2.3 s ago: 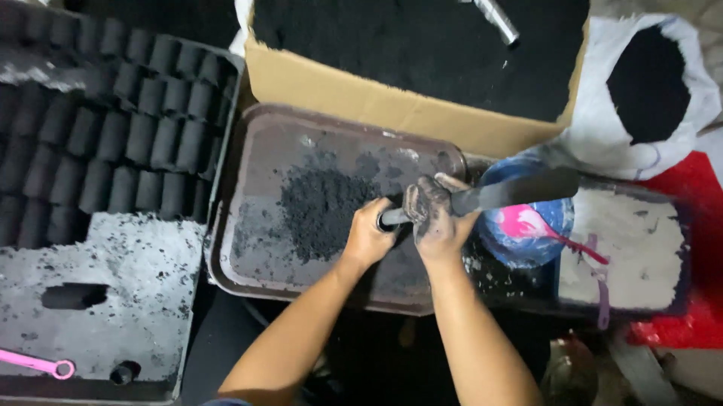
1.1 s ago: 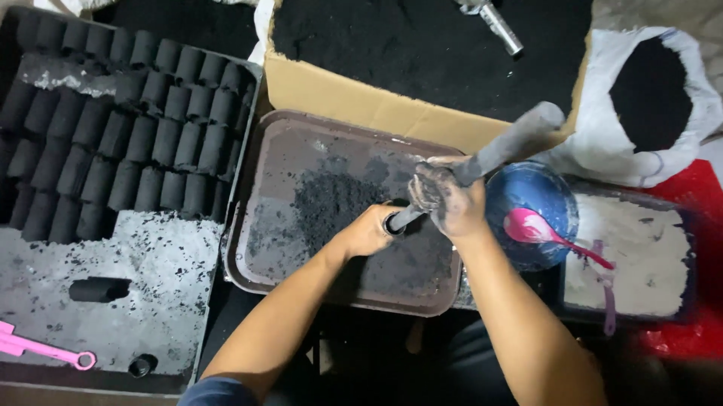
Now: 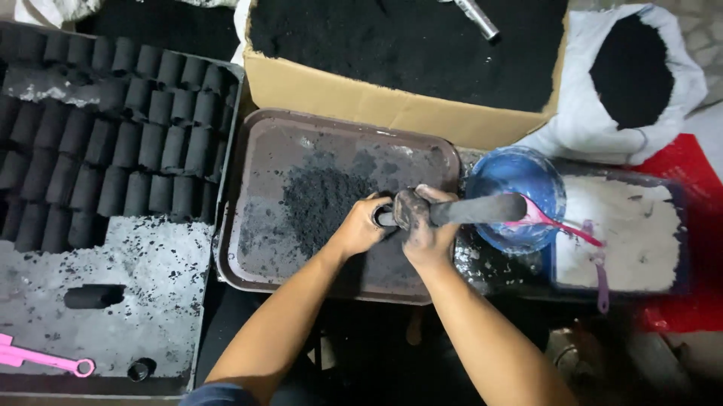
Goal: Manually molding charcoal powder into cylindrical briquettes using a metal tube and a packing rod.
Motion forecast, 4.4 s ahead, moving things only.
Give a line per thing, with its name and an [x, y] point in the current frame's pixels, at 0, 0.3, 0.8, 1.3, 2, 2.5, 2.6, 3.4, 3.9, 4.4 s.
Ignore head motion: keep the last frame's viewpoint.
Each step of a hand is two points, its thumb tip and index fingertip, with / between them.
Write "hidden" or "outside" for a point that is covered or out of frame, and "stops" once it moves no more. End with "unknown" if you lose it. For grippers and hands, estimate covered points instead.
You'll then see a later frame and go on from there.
long dark packing rod: [450, 212] [476, 196] [454, 192] [445, 197] [456, 213] [444, 208] [439, 200] [454, 192] [455, 203] [465, 194]
right hand: [423, 201]/[430, 191] [437, 184]/[435, 182] [408, 184]/[404, 179] [418, 180]/[425, 183] [414, 191]/[421, 179] [400, 192]/[419, 188] [401, 189]/[420, 187] [407, 175]/[417, 172] [407, 190]/[426, 185] [426, 180]/[427, 180]

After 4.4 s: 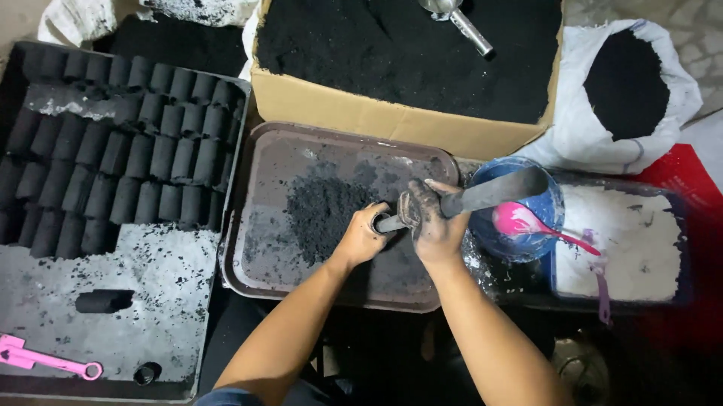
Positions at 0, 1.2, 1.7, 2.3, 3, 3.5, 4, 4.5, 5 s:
long dark packing rod: [459, 202] [456, 230] [442, 208] [441, 221] [446, 215] [426, 223] [422, 243] [440, 224] [431, 194]
right hand: [422, 189]/[423, 189] [410, 207]/[422, 196] [404, 194]/[418, 196] [406, 207]/[424, 202] [414, 195]/[430, 195] [392, 206]/[411, 203] [393, 219]/[415, 215] [408, 205]/[427, 201] [402, 188]/[412, 177]

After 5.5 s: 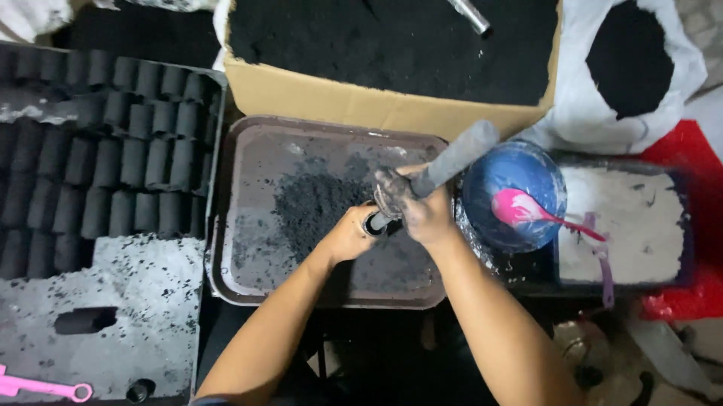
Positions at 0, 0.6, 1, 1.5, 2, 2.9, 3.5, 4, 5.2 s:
long dark packing rod: [430, 177] [441, 219] [437, 222] [441, 223] [430, 214] [452, 221] [418, 204] [440, 201] [475, 208]
right hand: [393, 188]/[395, 163] [398, 227]/[418, 193] [398, 210]/[414, 198] [397, 206]/[409, 193] [402, 199]/[409, 204] [392, 200]/[413, 193] [390, 196]/[399, 185] [404, 195]/[410, 183] [430, 189]/[443, 176]

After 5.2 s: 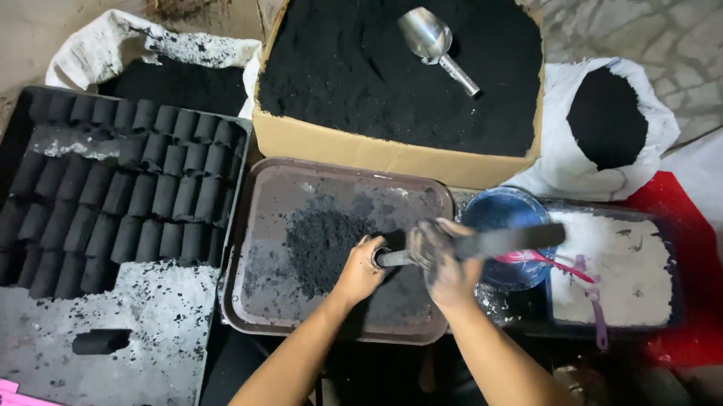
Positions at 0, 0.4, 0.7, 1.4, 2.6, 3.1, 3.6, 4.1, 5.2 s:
metal tube mold: [378, 258] [376, 255] [319, 257] [292, 290] [219, 310] [140, 333] [146, 316] [134, 319] [135, 334]
long dark packing rod: [467, 247] [554, 324] [460, 292] [401, 350] hidden hidden [315, 321] [252, 358] [239, 368]
left hand: [384, 263]/[387, 256] [391, 262]/[387, 254] [314, 225]/[325, 243] [266, 265]/[288, 277] [183, 291]/[222, 275] [112, 322]/[130, 327] [127, 302]/[138, 314] [117, 298]/[124, 312] [126, 315]/[124, 325]
right hand: [427, 229]/[438, 218] [472, 286]/[485, 275] [421, 285]/[433, 274] [395, 358]/[401, 321] unknown

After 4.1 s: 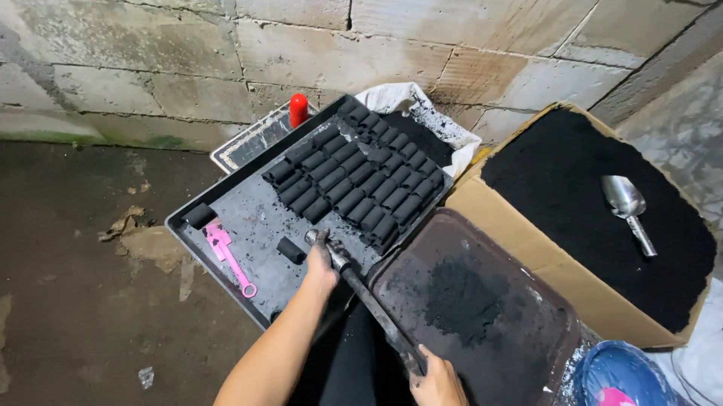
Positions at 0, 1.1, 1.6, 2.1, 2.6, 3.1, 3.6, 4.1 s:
metal tube mold: [328, 249] [323, 258] [329, 255] [325, 257] [326, 259] [329, 262] stops
long dark packing rod: [390, 328] [383, 327] [385, 326] [377, 324] [377, 327] [375, 328] [373, 324] [371, 323]
left hand: [328, 230]/[327, 240] [327, 243]/[323, 248] [332, 241]/[329, 247] [329, 242]/[327, 246] [332, 244]/[330, 250] [334, 246]/[331, 253] [343, 253]/[337, 257] [337, 253]/[335, 256]
right hand: [418, 374]/[422, 346] [410, 373]/[418, 349] [404, 358]/[417, 349] [400, 362]/[411, 348] [399, 368]/[410, 349] [393, 362]/[406, 349] [386, 352]/[394, 336] [383, 341]/[390, 332]

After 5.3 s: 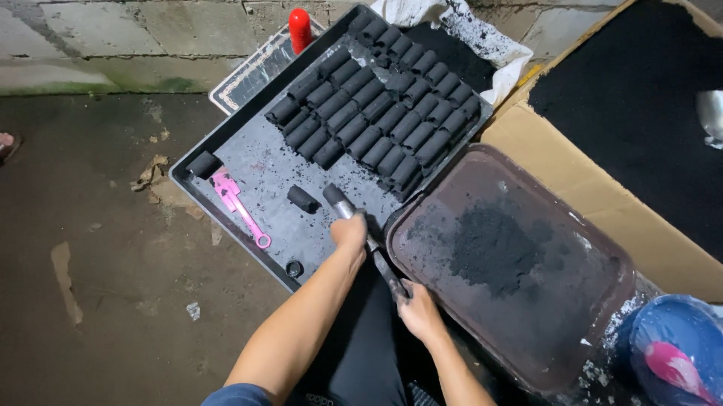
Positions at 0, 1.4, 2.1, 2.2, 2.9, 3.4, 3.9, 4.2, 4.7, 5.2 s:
metal tube mold: [355, 222] [490, 226] [569, 344] [569, 340] [562, 322] [487, 260] [470, 233] [480, 239] [461, 243] [450, 243]
long dark packing rod: [386, 272] [520, 310] [609, 343] [615, 341] [587, 336] [495, 272] [480, 243] [490, 247] [475, 244] [462, 248]
left hand: [361, 216]/[353, 223] [500, 222]/[479, 225] [565, 344]/[550, 338] [563, 345]/[551, 337] [599, 328]/[580, 329] [499, 260]/[490, 265] [493, 239]/[479, 244] [497, 250]/[493, 247] [478, 257]/[471, 260] [463, 261]/[456, 263]
right hand: [392, 283]/[405, 280] [541, 360]/[546, 357] [598, 366]/[610, 367] [603, 367]/[618, 369] [585, 351]/[591, 341] [566, 316]/[599, 309] [551, 321]/[588, 317] [541, 271]/[566, 255] [573, 256]/[611, 245] [578, 281]/[609, 274]

